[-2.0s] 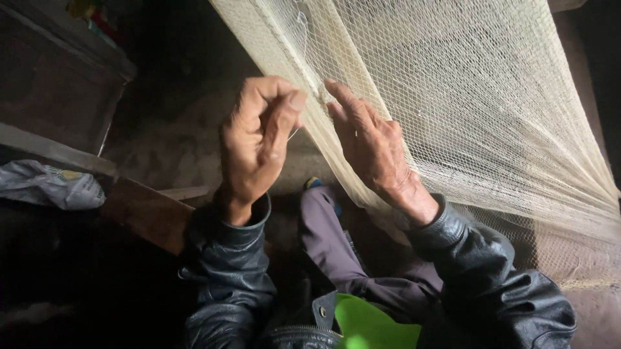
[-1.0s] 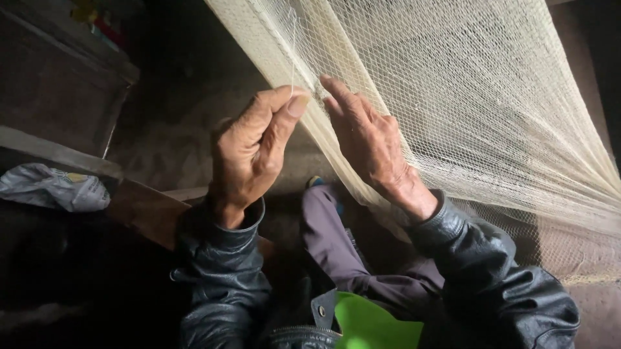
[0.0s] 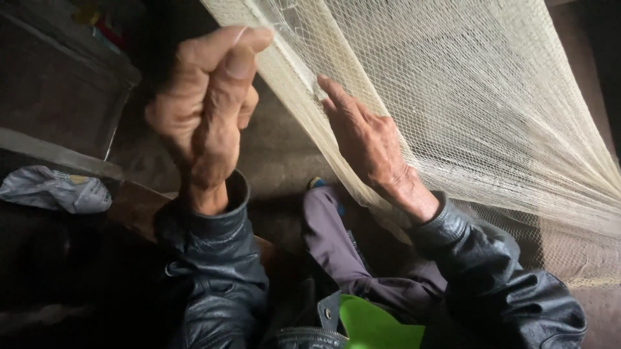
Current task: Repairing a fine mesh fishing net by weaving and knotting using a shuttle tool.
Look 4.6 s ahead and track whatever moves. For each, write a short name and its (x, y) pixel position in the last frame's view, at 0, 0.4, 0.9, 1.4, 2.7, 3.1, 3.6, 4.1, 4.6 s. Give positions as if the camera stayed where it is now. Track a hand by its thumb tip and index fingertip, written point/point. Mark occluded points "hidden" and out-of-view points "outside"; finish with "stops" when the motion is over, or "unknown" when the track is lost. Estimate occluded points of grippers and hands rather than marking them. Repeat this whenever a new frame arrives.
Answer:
netting shuttle wound with white thread: hidden hidden hidden hidden hidden (337, 222) (309, 184) (256, 110) (293, 39)
cream fine mesh fishing net: (437, 107) (434, 109) (427, 101) (430, 88) (417, 88) (422, 87) (420, 91) (423, 99) (426, 103)
left hand: (239, 62)/(246, 38) (282, 97)/(298, 62) (245, 70)/(253, 47) (325, 77)/(344, 72) (298, 171)/(326, 167) (320, 185)/(321, 190) (326, 189)/(331, 204) (247, 116)/(247, 103) (279, 44)/(288, 30)
right hand: (322, 112)/(327, 81) (331, 109)/(331, 78) (334, 106)/(335, 77) (344, 111)/(343, 77) (342, 116)/(335, 92) (350, 109)/(343, 81) (343, 113)/(336, 86) (338, 112)/(324, 84) (346, 116)/(334, 92)

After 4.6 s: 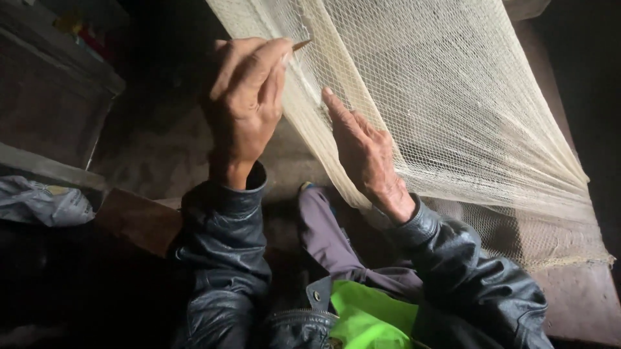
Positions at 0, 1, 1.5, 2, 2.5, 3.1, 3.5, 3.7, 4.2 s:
netting shuttle wound with white thread: (293, 48) (291, 43) (286, 42) (290, 44) (293, 48) (287, 40) (285, 41) (282, 42) (287, 44)
cream fine mesh fishing net: (417, 107) (424, 112) stops
left hand: (279, 53)/(289, 40) (281, 47)/(287, 35) (272, 43)/(285, 36) (282, 47)/(286, 37) (284, 50)/(285, 36) (273, 43)/(281, 35) (270, 42)/(280, 35) (268, 47)/(277, 35) (275, 46)/(281, 29)
right hand: (340, 119)/(330, 97) (330, 117)/(326, 95) (325, 118)/(326, 96) (326, 122)/(326, 97) (326, 121)/(326, 96) (336, 121)/(323, 99) (322, 124)/(323, 100) stops

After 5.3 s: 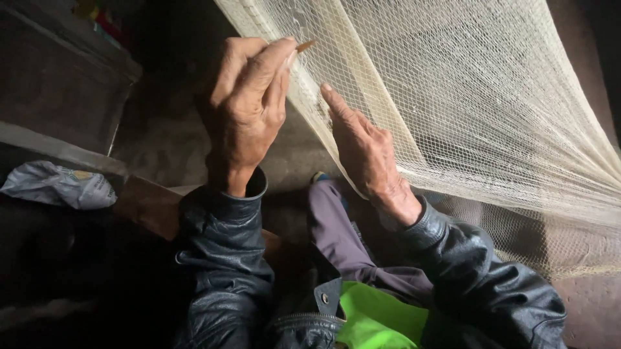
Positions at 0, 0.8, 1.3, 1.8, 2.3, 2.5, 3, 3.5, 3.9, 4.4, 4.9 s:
netting shuttle wound with white thread: (299, 49) (288, 39) (285, 40) (290, 37) (287, 39) (290, 40) (296, 42) (315, 37) (286, 50) (315, 63) (328, 181)
cream fine mesh fishing net: (437, 107) (437, 107) (439, 110) (442, 109) (441, 108) (440, 107) (442, 109) (443, 109) (433, 98) (403, 82) (390, 95)
left hand: (286, 54)/(292, 42) (271, 50)/(278, 34) (271, 53)/(275, 34) (277, 50)/(284, 32) (269, 52)/(279, 34) (272, 53)/(284, 34) (281, 50)/(291, 36) (304, 37)/(311, 27) (328, 25)/(323, 15) (396, 87)/(395, 89) (302, 220)/(314, 205)
right hand: (332, 120)/(330, 93) (328, 119)/(329, 93) (329, 120)/(328, 91) (330, 118)/(328, 90) (327, 119)/(328, 90) (326, 122)/(328, 91) (326, 120)/(328, 92) (327, 126)/(325, 97) (336, 127)/(324, 100) (339, 141)/(327, 136) (353, 117)/(390, 95)

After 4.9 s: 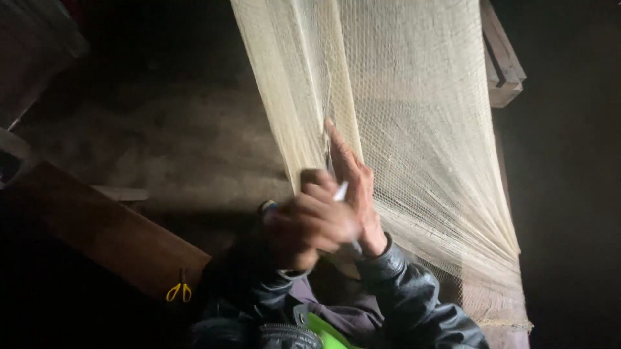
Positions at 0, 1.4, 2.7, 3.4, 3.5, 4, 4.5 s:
netting shuttle wound with white thread: (341, 194) (257, 134) (323, 163) (331, 98) (332, 90) (336, 59) (334, 56)
cream fine mesh fishing net: (393, 136) (403, 145) (413, 145) (412, 142) (414, 142) (413, 145) (402, 146)
left hand: (312, 225)/(320, 214) (246, 136)/(264, 100) (317, 166)/(341, 151) (350, 133)/(361, 116) (328, 105)/(344, 84) (331, 71)/(337, 49) (320, 62)/(331, 48)
right hand: (360, 145)/(390, 136) (327, 143)/(334, 113) (351, 99)/(346, 98) (363, 87)/(363, 71) (370, 84)/(363, 79) (375, 83)/(376, 72) (372, 80)/(367, 76)

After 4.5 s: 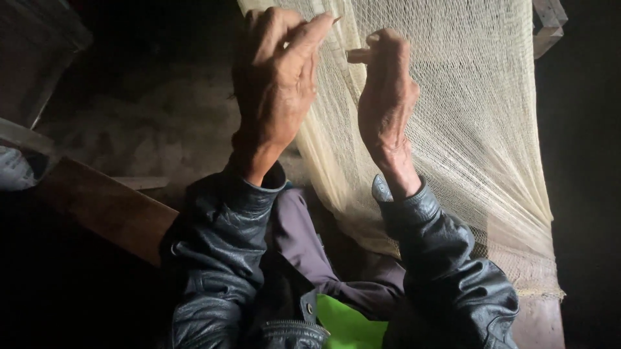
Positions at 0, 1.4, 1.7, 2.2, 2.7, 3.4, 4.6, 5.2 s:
netting shuttle wound with white thread: (332, 22) (350, 29) (349, 35) (338, 38) (342, 33) (351, 38) (372, 41) (354, 60)
cream fine mesh fishing net: (417, 121) (439, 112) (441, 112) (433, 113) (438, 110) (440, 105) (442, 111) (421, 107)
left hand: (316, 31)/(327, 13) (331, 42)/(352, 24) (342, 39)/(349, 36) (329, 58)/(334, 48) (327, 28)/outside (344, 14)/(359, 2) (360, 51)/(357, 32) (347, 52)/(335, 27)
right hand: (380, 46)/(374, 42) (358, 78)/(352, 72) (350, 82)/(353, 66) (364, 75)/(357, 59) (371, 50)/(369, 31) (376, 55)/(381, 32) (388, 46)/(368, 40) (386, 53)/(368, 47)

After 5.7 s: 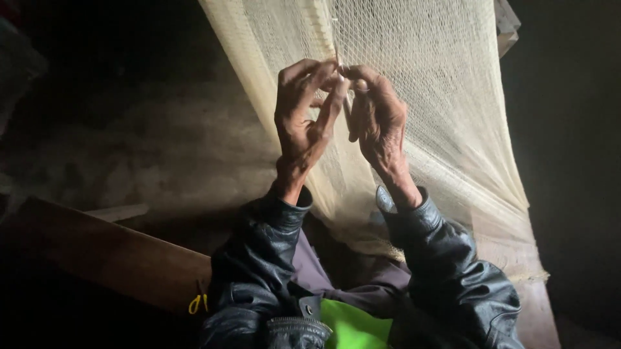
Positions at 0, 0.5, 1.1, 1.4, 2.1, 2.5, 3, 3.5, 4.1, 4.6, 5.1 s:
netting shuttle wound with white thread: (342, 82) (321, 55) (335, 66) (343, 65) (338, 69) (329, 62) (342, 47) (353, 39) (325, 84) (324, 103) (346, 116)
cream fine mesh fishing net: (388, 121) (402, 131) (412, 127) (417, 127) (417, 128) (416, 128) (417, 126) (421, 123) (426, 127) (435, 138) (429, 132)
left hand: (343, 87)/(333, 65) (317, 72)/(319, 54) (328, 80)/(328, 63) (335, 81)/(338, 67) (330, 83)/(335, 71) (323, 78)/(324, 66) (338, 60)/(341, 44) (348, 54)/(350, 36) (355, 73)/(357, 67) (366, 84)/(368, 69) (385, 104)/(391, 88)
right hand: (359, 93)/(350, 71) (349, 84)/(352, 70) (382, 66)/(386, 53) (390, 56)/(403, 45) (394, 50)/(389, 37) (373, 66)/(375, 57) (387, 70)/(383, 60) (380, 78)/(384, 65) (352, 97)/(362, 81) (391, 115)/(393, 106) (480, 26)/(507, 20)

